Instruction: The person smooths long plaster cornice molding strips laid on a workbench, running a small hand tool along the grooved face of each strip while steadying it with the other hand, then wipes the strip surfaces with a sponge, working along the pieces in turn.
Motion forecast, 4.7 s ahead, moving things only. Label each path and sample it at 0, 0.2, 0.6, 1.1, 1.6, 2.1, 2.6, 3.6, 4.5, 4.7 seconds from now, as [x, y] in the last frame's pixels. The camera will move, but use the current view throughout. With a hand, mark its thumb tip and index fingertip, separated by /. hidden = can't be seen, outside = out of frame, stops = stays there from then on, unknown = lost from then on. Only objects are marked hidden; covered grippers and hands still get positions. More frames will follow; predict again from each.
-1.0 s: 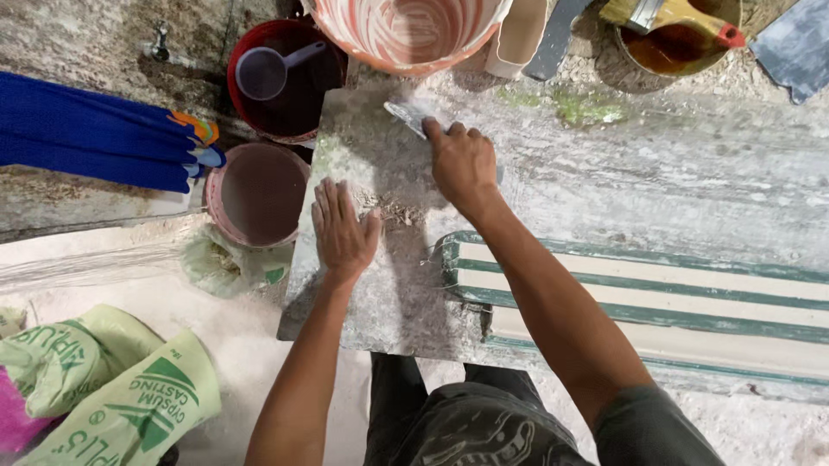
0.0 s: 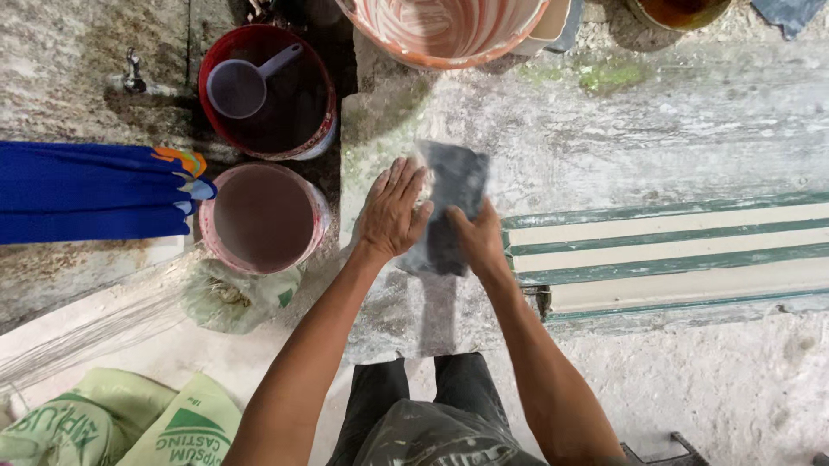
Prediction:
gray rectangular scraper plate: [449, 207] [432, 194] [310, 316] [319, 327] [551, 354] [703, 363] outside outside outside outside
left hand: [431, 199]/[424, 163] [425, 186]/[420, 150] [263, 312]/[257, 281] [249, 350]/[256, 362] [336, 268]/[324, 271] [559, 295]/[551, 263] [653, 271]/[637, 235] [776, 233]/[749, 206] outside outside
right hand: [445, 202]/[453, 189] [423, 186]/[426, 176] [295, 304]/[294, 296] [311, 316]/[306, 303] [571, 368]/[567, 353] [722, 379]/[700, 354] outside outside outside outside

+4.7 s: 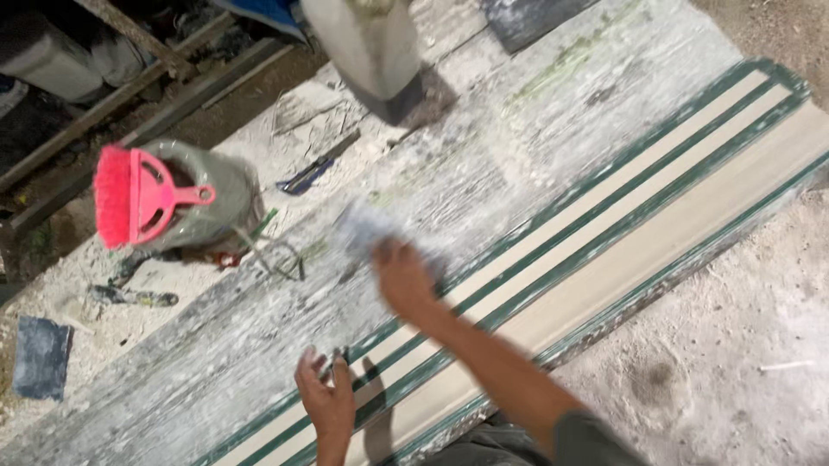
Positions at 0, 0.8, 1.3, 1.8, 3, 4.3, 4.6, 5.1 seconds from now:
gray rectangular scraper plate: [376, 239] [391, 237] [488, 159] [555, 95] outside [652, 101] [468, 270] [323, 372]
bent wire loop mixer rod: [278, 258] [294, 201] [267, 225] stops
left hand: [340, 360]/[309, 349] [308, 216]/[328, 224] [399, 302]/[398, 297] [487, 262]/[471, 254] [466, 270]/[452, 265] [435, 331]/[434, 332] [389, 399]/[393, 402] outside
right hand: [379, 257]/[379, 235] [418, 284]/[411, 247] [482, 177]/[486, 143] [554, 109]/[551, 101] outside [635, 101]/[656, 80] [482, 272]/[482, 257] [336, 370]/[338, 358]

